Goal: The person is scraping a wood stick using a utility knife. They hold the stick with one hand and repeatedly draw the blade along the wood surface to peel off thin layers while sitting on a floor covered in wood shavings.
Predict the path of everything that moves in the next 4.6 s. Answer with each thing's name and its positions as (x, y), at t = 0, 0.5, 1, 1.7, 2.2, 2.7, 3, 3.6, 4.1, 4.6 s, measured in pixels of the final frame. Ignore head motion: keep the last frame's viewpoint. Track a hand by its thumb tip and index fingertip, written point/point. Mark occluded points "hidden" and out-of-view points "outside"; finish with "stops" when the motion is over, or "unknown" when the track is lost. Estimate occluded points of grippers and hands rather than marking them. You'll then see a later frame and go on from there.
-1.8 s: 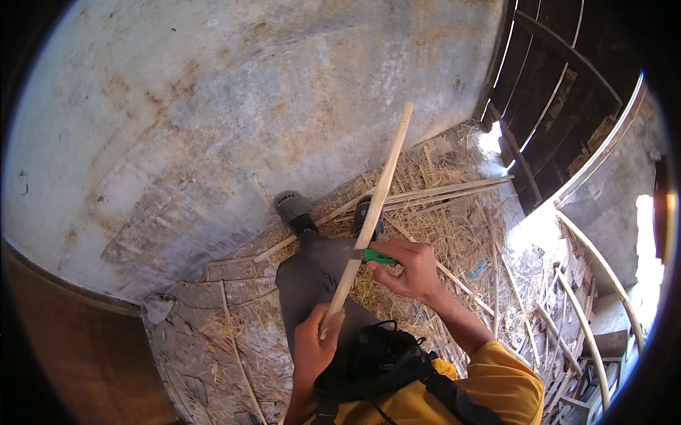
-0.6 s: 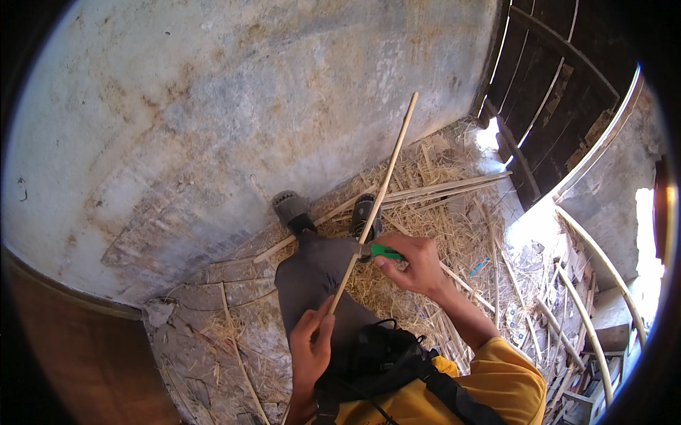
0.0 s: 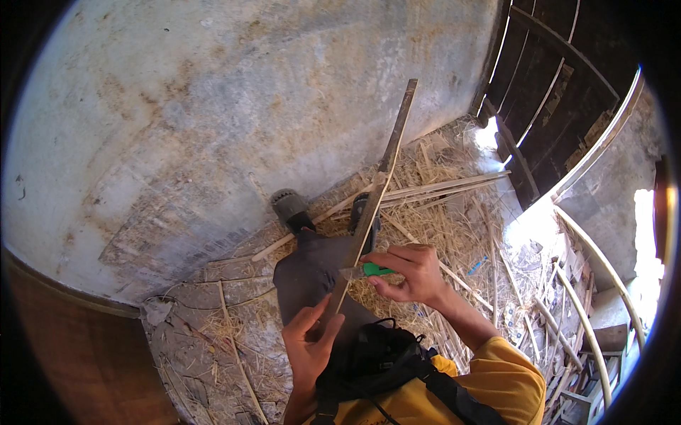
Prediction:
long pale wood stick: (366, 223) (361, 242) (358, 229) (363, 218) (351, 221) (352, 243) (356, 238) (351, 222) (350, 222) (345, 244)
green utility knife: (375, 270) (415, 203) (407, 225) (370, 270) (364, 260) (394, 219) (390, 223) (364, 276) (365, 264) (389, 231)
left hand: (339, 318)/(328, 295) (340, 324)/(329, 303) (332, 317)/(329, 299) (331, 308)/(333, 292) (324, 308)/(331, 295) (324, 321)/(330, 308) (325, 319)/(334, 307) (326, 309)/(338, 301) (328, 313)/(337, 306) (325, 318)/(336, 315)
right hand: (371, 279)/(369, 261) (404, 217)/(407, 202) (398, 233)/(396, 221) (365, 278)/(364, 261) (362, 267)/(358, 247) (387, 225)/(389, 209) (391, 226)/(377, 226) (365, 283)/(360, 265) (368, 270)/(362, 250) (381, 238)/(377, 222)

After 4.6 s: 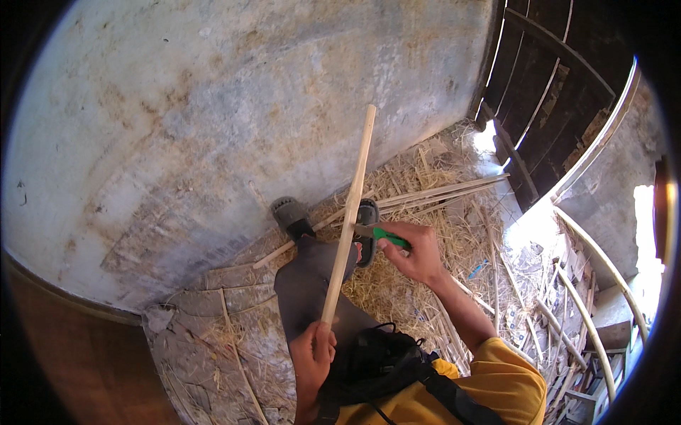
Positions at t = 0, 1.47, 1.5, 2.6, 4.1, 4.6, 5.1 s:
long pale wood stick: (344, 250) (355, 239) (357, 236) (350, 260) (351, 243) (353, 255) (354, 244)
green utility knife: (387, 237) (389, 257) (386, 259) (387, 234) (378, 252) (395, 234) (373, 267)
left hand: (325, 323)/(336, 320) (328, 324)/(340, 316) (329, 324)/(339, 315) (330, 335)/(336, 325) (323, 323)/(335, 336) (322, 331)/(336, 346) (326, 328)/(335, 350)
right hand: (379, 244)/(375, 228) (382, 263)/(379, 246) (380, 266)/(376, 248) (383, 240)/(381, 222) (379, 260)/(372, 242) (387, 244)/(383, 228) (375, 275)/(366, 258)

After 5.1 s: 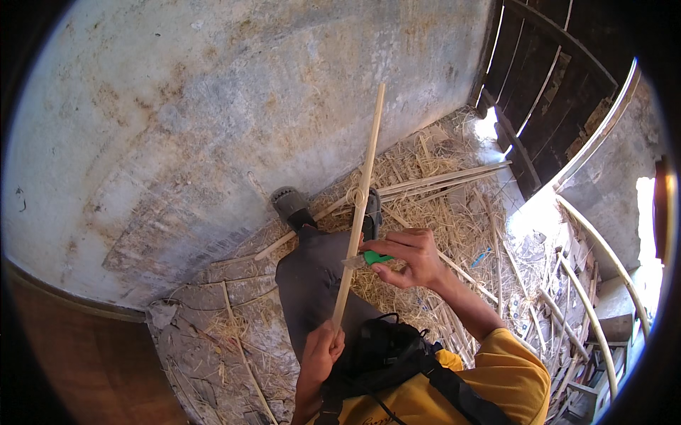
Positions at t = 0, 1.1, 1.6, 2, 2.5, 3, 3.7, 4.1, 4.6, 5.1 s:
long pale wood stick: (355, 234) (349, 221) (365, 227) (366, 237) (344, 251) (359, 249) (355, 252) (374, 254) (358, 252) (358, 249)
green utility knife: (375, 257) (392, 247) (396, 225) (405, 215) (474, 166) (411, 215) (417, 209) (438, 207) (446, 205) (399, 226)
left hand: (328, 320)/(337, 342) (325, 305)/(333, 332) (336, 315)/(334, 336) (333, 320)/(333, 343) (323, 329)/(327, 343) (340, 316)/(329, 328) (340, 315)/(329, 328) (345, 315)/(331, 328) (345, 315)/(343, 321) (342, 320)/(343, 326)
right hand: (377, 265)/(367, 247) (384, 256)/(380, 237) (390, 234)/(387, 212) (399, 223)/(398, 204) (470, 164)/(460, 162) (384, 221)/(393, 191) (387, 219)/(385, 214) (412, 217)/(411, 210) (435, 211)/(419, 195) (392, 235)/(389, 215)

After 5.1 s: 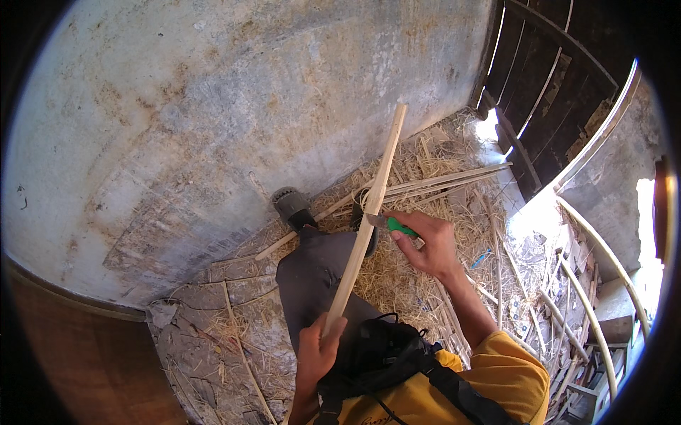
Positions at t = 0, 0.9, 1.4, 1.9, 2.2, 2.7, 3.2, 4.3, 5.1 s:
long pale wood stick: (359, 249) (322, 250) (357, 247) (355, 253) (356, 254) (340, 253) (355, 248) (345, 245) (406, 219)
green utility knife: (399, 226) (441, 205) (393, 223) (396, 221) (397, 221) (429, 193) (396, 223) (427, 201) (461, 170)
left hand: (342, 319)/(342, 325) (313, 321)/(319, 327) (330, 319)/(332, 317) (330, 324)/(327, 325) (332, 323)/(331, 316) (319, 319)/(312, 302) (329, 319)/(325, 307) (324, 315)/(334, 306) (322, 331)/(317, 306)
right hand: (392, 235)/(390, 215) (434, 207)/(432, 192) (391, 232)/(387, 212) (395, 228)/(392, 209) (395, 228)/(394, 208) (428, 197)/(425, 191) (388, 231)/(389, 214) (423, 208)/(411, 205) (454, 150)/(434, 153)

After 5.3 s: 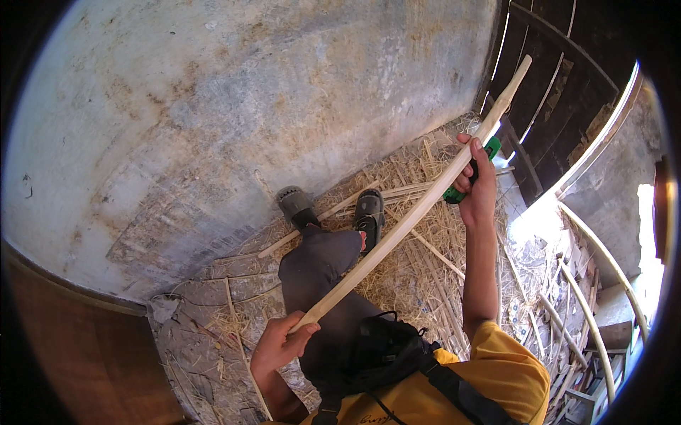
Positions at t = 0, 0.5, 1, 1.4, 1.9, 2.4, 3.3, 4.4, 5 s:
long pale wood stick: (420, 208) (389, 194) (377, 185) (377, 188) (385, 202) (354, 197) (368, 196) (387, 201) (386, 212)
green utility knife: (476, 165) (399, 249) (376, 271) (377, 272) (431, 195) (397, 251) (387, 246) (394, 245) (409, 224)
left hand: (315, 327)/(315, 325) (340, 298)/(349, 308) (339, 290)/(347, 311) (337, 292)/(343, 321) (338, 310)/(339, 335) (328, 301)/(330, 330) (340, 316)/(341, 319) (342, 314)/(343, 323) (339, 320)/(340, 328)
right hand: (478, 142)/(457, 139) (389, 256)/(390, 237) (372, 281)/(368, 260) (372, 277)/(368, 258) (413, 211)/(418, 193) (389, 258)/(385, 238) (383, 260)/(376, 236) (389, 255)/(384, 232) (405, 231)/(401, 209)

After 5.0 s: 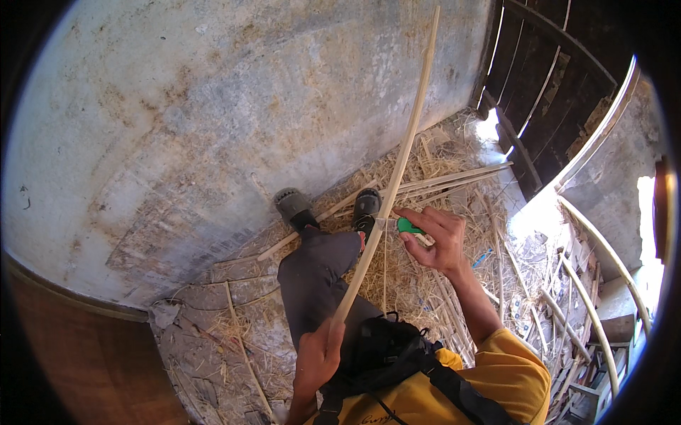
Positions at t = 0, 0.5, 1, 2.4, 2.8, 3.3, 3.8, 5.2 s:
long pale wood stick: (384, 212) (390, 222) (362, 208) (360, 202) (370, 216) (382, 198) (368, 190) (373, 218)
green utility knife: (408, 225) (439, 174) (423, 210) (366, 276) (412, 206) (396, 240) (379, 266) (442, 179)
left hand: (339, 323)/(341, 331) (339, 334)/(339, 343) (333, 318)/(331, 327) (345, 310)/(341, 313) (347, 326)/(342, 333) (351, 306)/(340, 309) (343, 293)/(345, 300) (336, 322)/(338, 331)
right hand: (403, 232)/(399, 209) (432, 176)/(433, 160) (427, 195)/(408, 205) (369, 278)/(365, 260) (411, 211)/(403, 203) (365, 246)/(362, 242) (373, 275)/(368, 257) (429, 191)/(434, 179)

